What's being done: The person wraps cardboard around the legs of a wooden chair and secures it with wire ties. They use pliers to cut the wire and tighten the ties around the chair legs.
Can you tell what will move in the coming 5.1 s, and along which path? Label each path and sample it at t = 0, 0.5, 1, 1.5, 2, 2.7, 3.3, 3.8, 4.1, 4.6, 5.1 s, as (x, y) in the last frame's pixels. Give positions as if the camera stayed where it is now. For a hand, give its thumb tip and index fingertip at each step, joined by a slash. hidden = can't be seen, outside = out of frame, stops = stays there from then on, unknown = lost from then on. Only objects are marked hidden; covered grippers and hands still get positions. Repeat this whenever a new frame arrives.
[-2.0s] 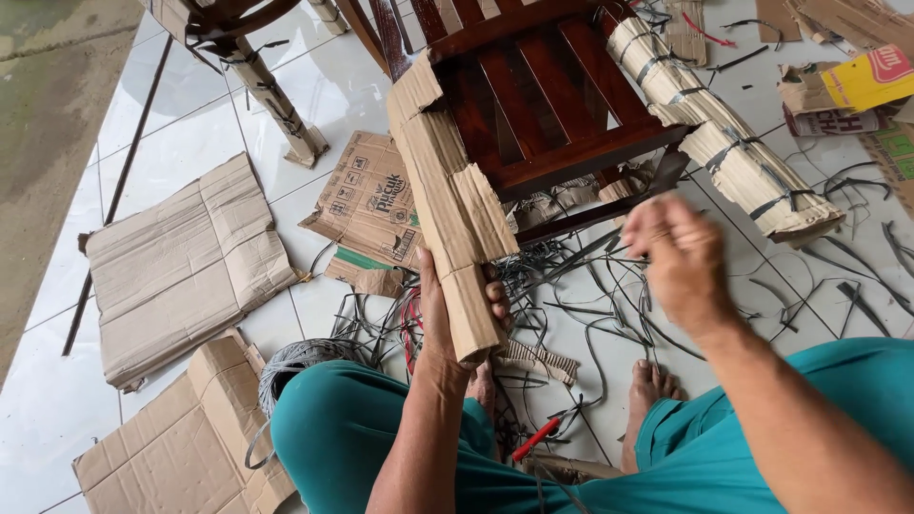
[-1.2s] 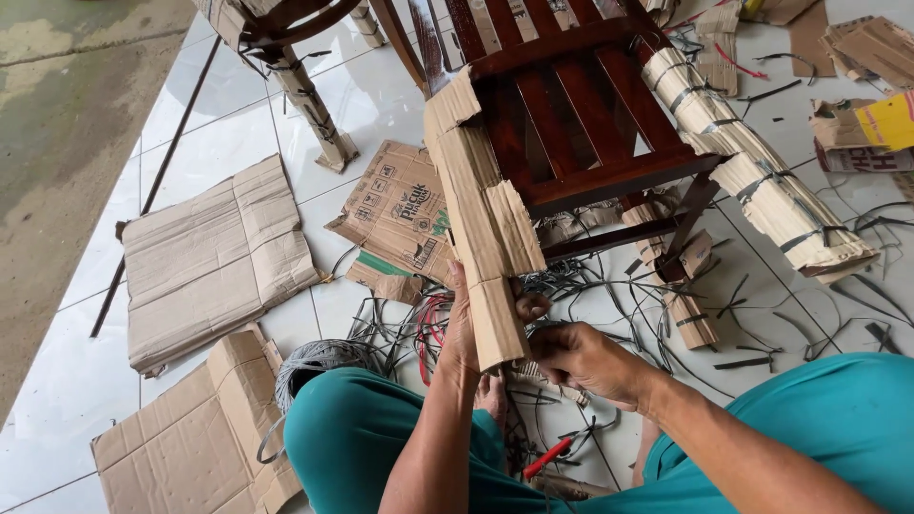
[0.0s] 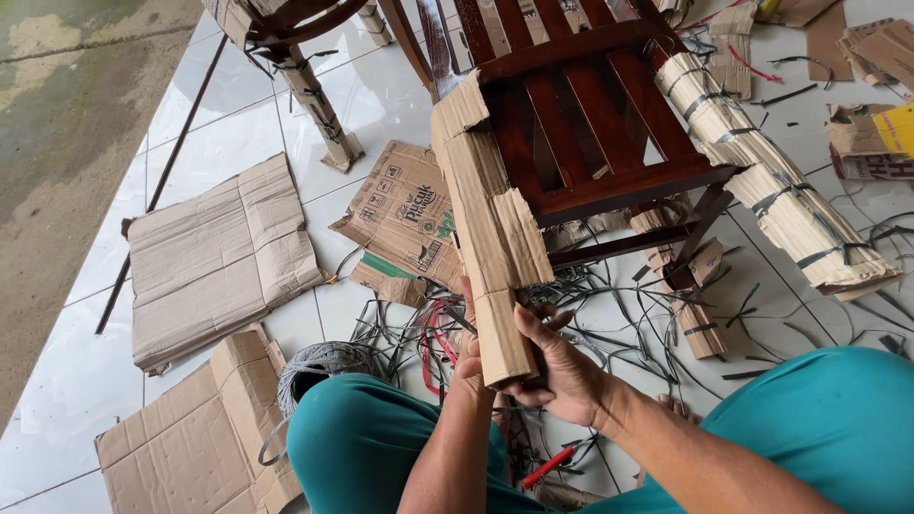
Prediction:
dark grey plastic tie: (464, 326) (458, 316) (459, 319) (470, 326) (524, 289) (562, 325) (563, 332) (555, 268) (542, 245) (548, 292) (539, 310)
left hand: (471, 337)/(477, 279) (455, 297)/(488, 304) (466, 316)/(469, 326) (481, 317)/(484, 318) (526, 295)/(532, 290) (530, 314)/(532, 310) (542, 317)/(536, 321) (535, 309)/(522, 321) (549, 296)/(515, 321) (545, 300)/(522, 320) (495, 295)/(483, 274)
right hand: (524, 314)/(480, 348) (508, 315)/(493, 336) (506, 314)/(483, 333) (512, 312)/(483, 336) (541, 328)/(546, 354) (581, 324)/(572, 319) (590, 316)/(597, 331) (549, 246)/(569, 234) (554, 196)/(565, 195) (550, 312)/(529, 269) (514, 313)/(517, 339)

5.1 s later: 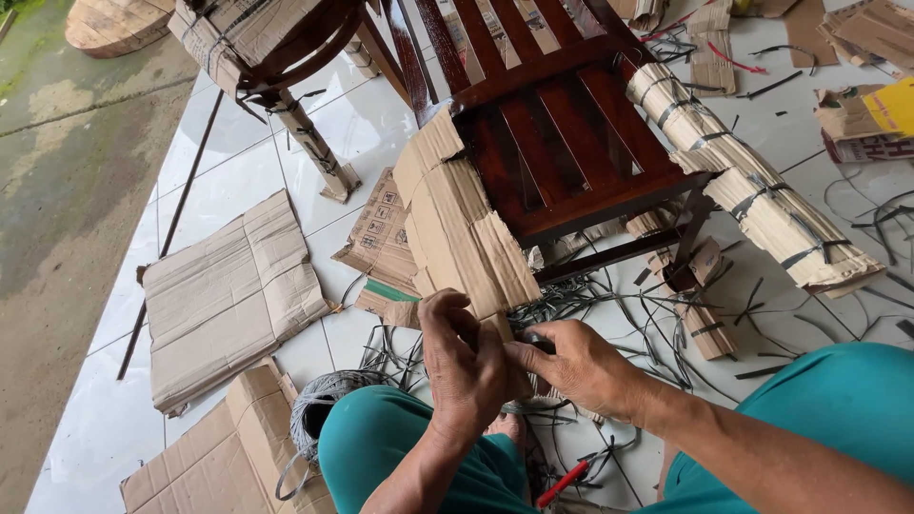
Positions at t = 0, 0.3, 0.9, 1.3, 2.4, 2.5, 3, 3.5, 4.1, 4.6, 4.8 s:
dark grey plastic tie: (526, 338) (533, 341) (545, 334) (551, 331) (535, 386) (533, 388) (449, 336) (515, 308) (522, 314) (502, 279) (497, 278)
left hand: (481, 327)/(467, 307) (476, 344)/(472, 355) (477, 344)/(506, 343) (478, 345)/(508, 336) (500, 358)/(502, 339) (505, 360)/(497, 341) (462, 355)/(472, 361) (503, 341)/(497, 337) (525, 333)/(523, 340) (521, 306)/(500, 341) (515, 305)/(482, 340)
right hand: (501, 344)/(508, 368) (502, 346)/(511, 369) (503, 345)/(531, 389) (572, 311)/(604, 333) (494, 348)/(483, 359) (493, 349)/(484, 362) (492, 352)/(513, 374) (503, 346)/(530, 368) (534, 321)/(561, 318) (508, 296)/(509, 265) (522, 330)/(532, 300)

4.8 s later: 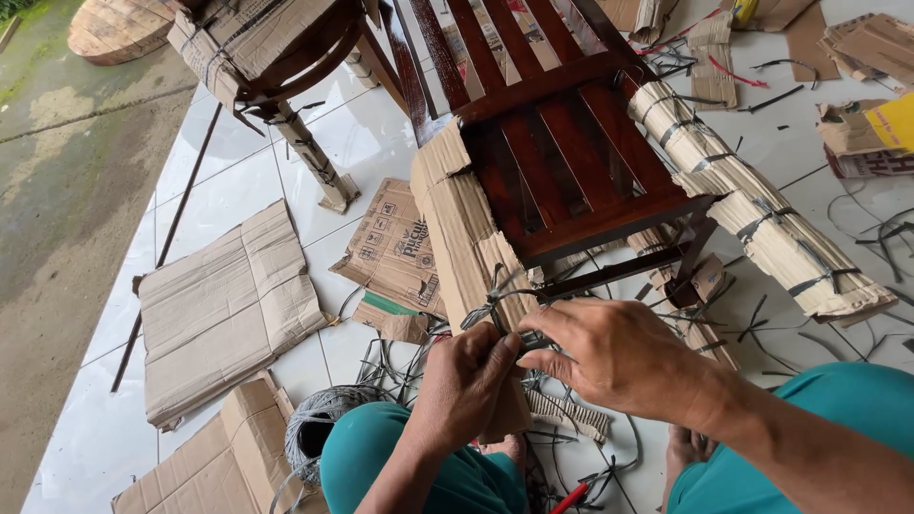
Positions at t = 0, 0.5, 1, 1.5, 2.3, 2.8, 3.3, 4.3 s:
dark grey plastic tie: (497, 307) (482, 319) (490, 346) (498, 356) (502, 358) (494, 350) (481, 357) (470, 334)
left hand: (516, 335)/(483, 372) (499, 344)/(493, 362) (499, 365)/(488, 361) (490, 373)/(490, 367) (491, 375)/(494, 367) (485, 353)/(485, 361) (447, 348)/(466, 356) (451, 346)/(471, 364)
right hand: (525, 362)/(534, 329) (522, 363)/(546, 401) (502, 370)/(514, 360) (513, 360)/(515, 355) (529, 364)/(523, 362) (523, 351)/(529, 355) (555, 351)/(530, 366) (494, 367)/(500, 386)

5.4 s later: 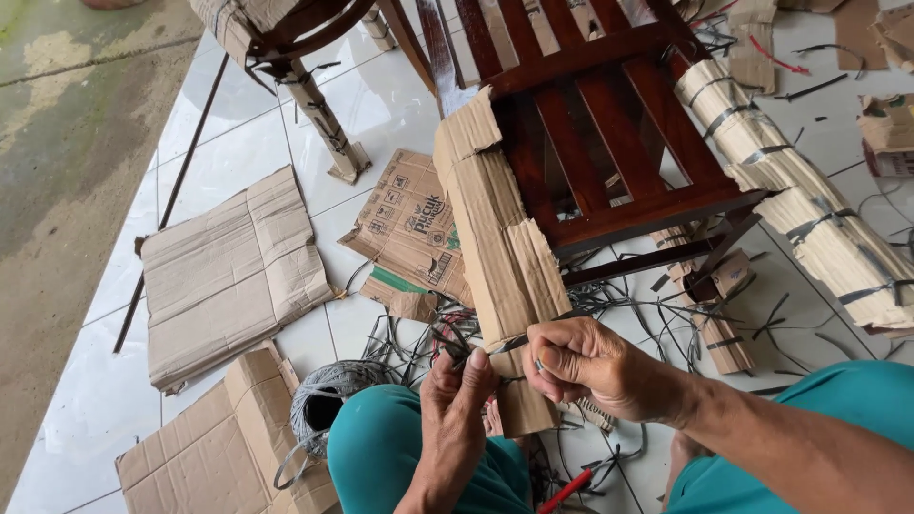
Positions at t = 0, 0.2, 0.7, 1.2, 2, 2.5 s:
dark grey plastic tie: (506, 347) (508, 354) (524, 347) (532, 338) (519, 354) (520, 366)
left hand: (484, 349)/(470, 386) (478, 359)/(491, 389) (508, 345)/(494, 374) (535, 354)/(506, 347) (521, 358)/(508, 386) (517, 353)/(488, 297)
right hand: (535, 350)/(561, 384) (547, 343)/(567, 378) (541, 355)/(566, 385) (554, 398)/(568, 416) (540, 373)/(520, 352) (522, 375)/(534, 369)

